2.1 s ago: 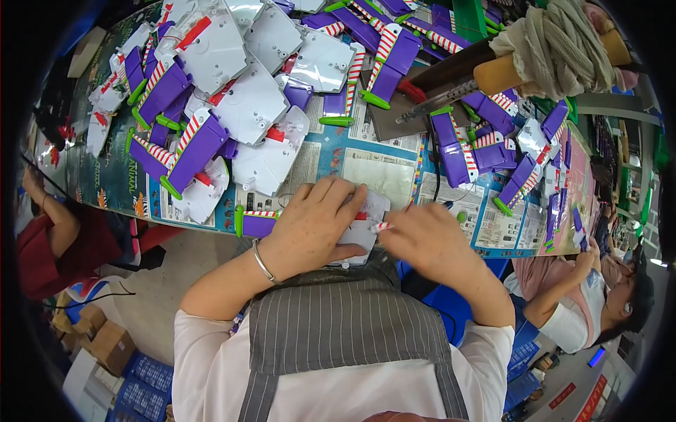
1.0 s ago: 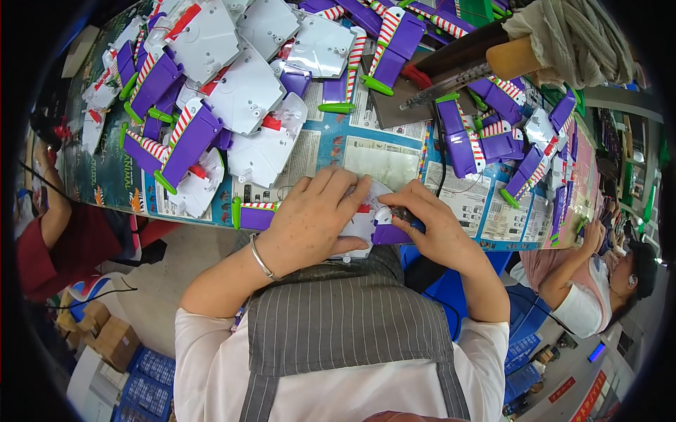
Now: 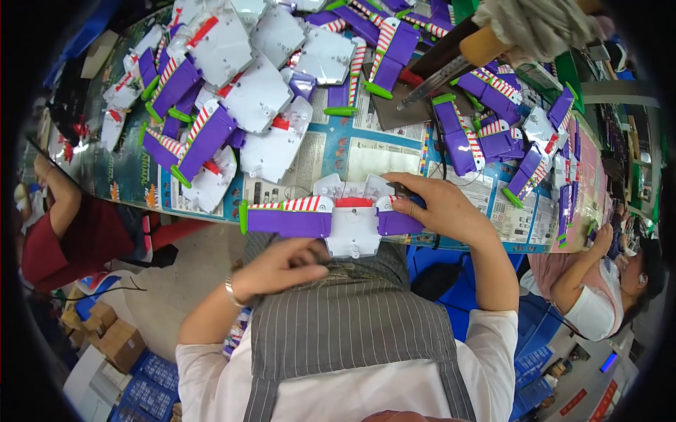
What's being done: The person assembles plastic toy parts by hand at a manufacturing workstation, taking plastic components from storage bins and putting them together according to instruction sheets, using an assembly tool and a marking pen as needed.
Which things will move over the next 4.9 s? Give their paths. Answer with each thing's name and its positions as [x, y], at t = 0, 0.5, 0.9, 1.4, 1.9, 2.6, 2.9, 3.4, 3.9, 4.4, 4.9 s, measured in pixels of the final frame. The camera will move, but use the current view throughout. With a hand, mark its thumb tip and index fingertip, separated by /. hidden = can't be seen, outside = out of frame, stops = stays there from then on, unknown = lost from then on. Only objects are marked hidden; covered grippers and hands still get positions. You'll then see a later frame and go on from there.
white toy body with purple wing: [352, 219] [324, 162] [331, 155] [341, 129] [341, 114] [344, 112] [344, 111] [347, 131] [348, 213] [559, 187] [567, 169]
purple striped toy wing: [400, 218] [379, 205] [382, 198] [384, 187] [390, 170] [397, 171] [399, 171] [401, 182] [385, 248] [547, 228] [562, 215]
white toy body with purple wing and wired circuit board: [220, 47] [220, 47] [220, 47] [220, 47] [220, 47] [220, 47] [220, 47] [220, 47] [220, 47] [220, 47] [207, 58]
small black hand tool: [407, 194] [420, 163] [393, 158] [397, 137] [396, 124] [396, 124] [396, 123] [399, 131] [409, 196] [584, 216] [556, 229]
left hand: [323, 275]/[328, 245] [354, 186]/[343, 157] [355, 176]/[347, 152] [364, 153]/[354, 126] [364, 134]/[356, 111] [369, 131]/[362, 108] [370, 131]/[361, 107] [369, 163]/[358, 137] [344, 244]/[349, 216] [370, 386]/[375, 398] [175, 105]/[167, 52]
right hand: [397, 204]/[392, 176] [420, 175]/[422, 154] [413, 168]/[410, 158] [419, 146]/[417, 142] [414, 141]/[414, 131] [411, 143]/[413, 132] [413, 142]/[414, 131] [417, 154]/[416, 144] [420, 200]/[417, 189] [576, 205]/[577, 199] [544, 178]/[549, 166]

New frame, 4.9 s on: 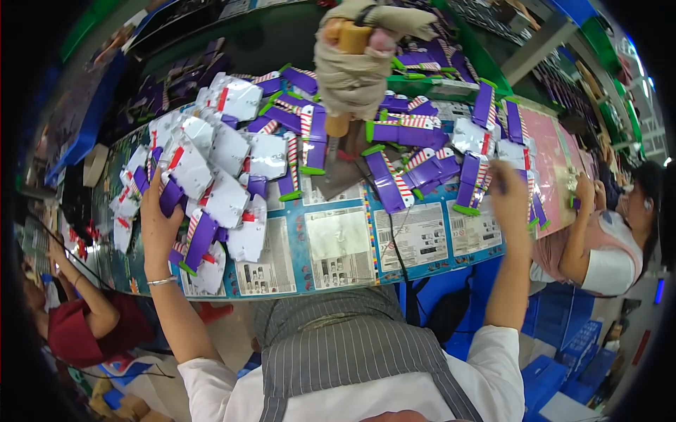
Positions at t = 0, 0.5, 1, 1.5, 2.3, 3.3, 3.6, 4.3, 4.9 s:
white toy body with purple wing and wired circuit board: [189, 169] [338, 269] [334, 255] [331, 257] [342, 266] [336, 274] [304, 249] [300, 237] [298, 191]
purple striped toy wing: [388, 180] [425, 185] [361, 294] [378, 327] [371, 264] [374, 261] [347, 268] [347, 255] [349, 224]
small black hand tool: [523, 217] [469, 256] [385, 303] [411, 313] [382, 264] [374, 239] [357, 249] [348, 222] [348, 181]
left hand: [173, 207]/[158, 167] [287, 293]/[297, 256] [352, 304]/[358, 282] [359, 298]/[353, 274] [350, 291]/[340, 240] [325, 324]/[325, 295] [334, 272]/[323, 241] [320, 249]/[315, 232] [316, 202]/[309, 186]
right hand: [493, 177]/[493, 164] [432, 184]/[433, 172] [371, 299]/[363, 276] [388, 318]/[373, 307] [382, 263]/[367, 254] [366, 252]/[359, 230] [346, 254]/[348, 223] [370, 222]/[368, 218] [365, 191]/[363, 183]

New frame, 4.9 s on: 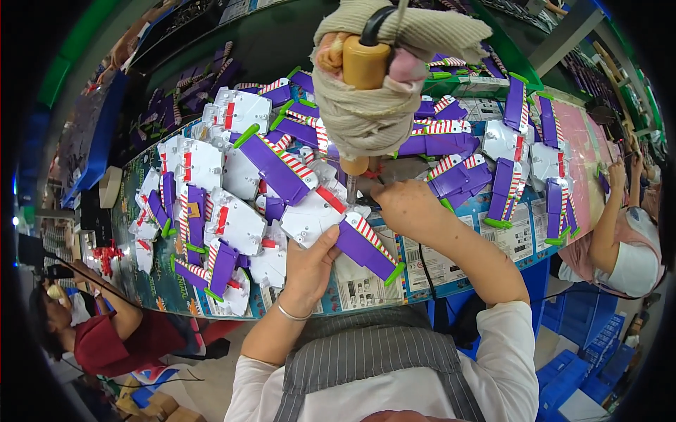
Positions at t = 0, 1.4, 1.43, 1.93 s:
white toy body with purple wing and wired circuit board: [314, 216] [320, 235] [324, 245] [354, 285]
purple striped toy wing: [370, 249] [377, 264] [378, 276] [395, 307]
small black hand tool: [368, 196] [367, 211] [374, 224] [403, 259]
left hand: [333, 228]/[326, 208] [336, 246]/[328, 225] [342, 262]/[333, 239] [353, 302]/[340, 264]
right hand: [386, 206]/[384, 197] [387, 220]/[385, 212] [393, 230]/[391, 224] [424, 259]/[418, 253]

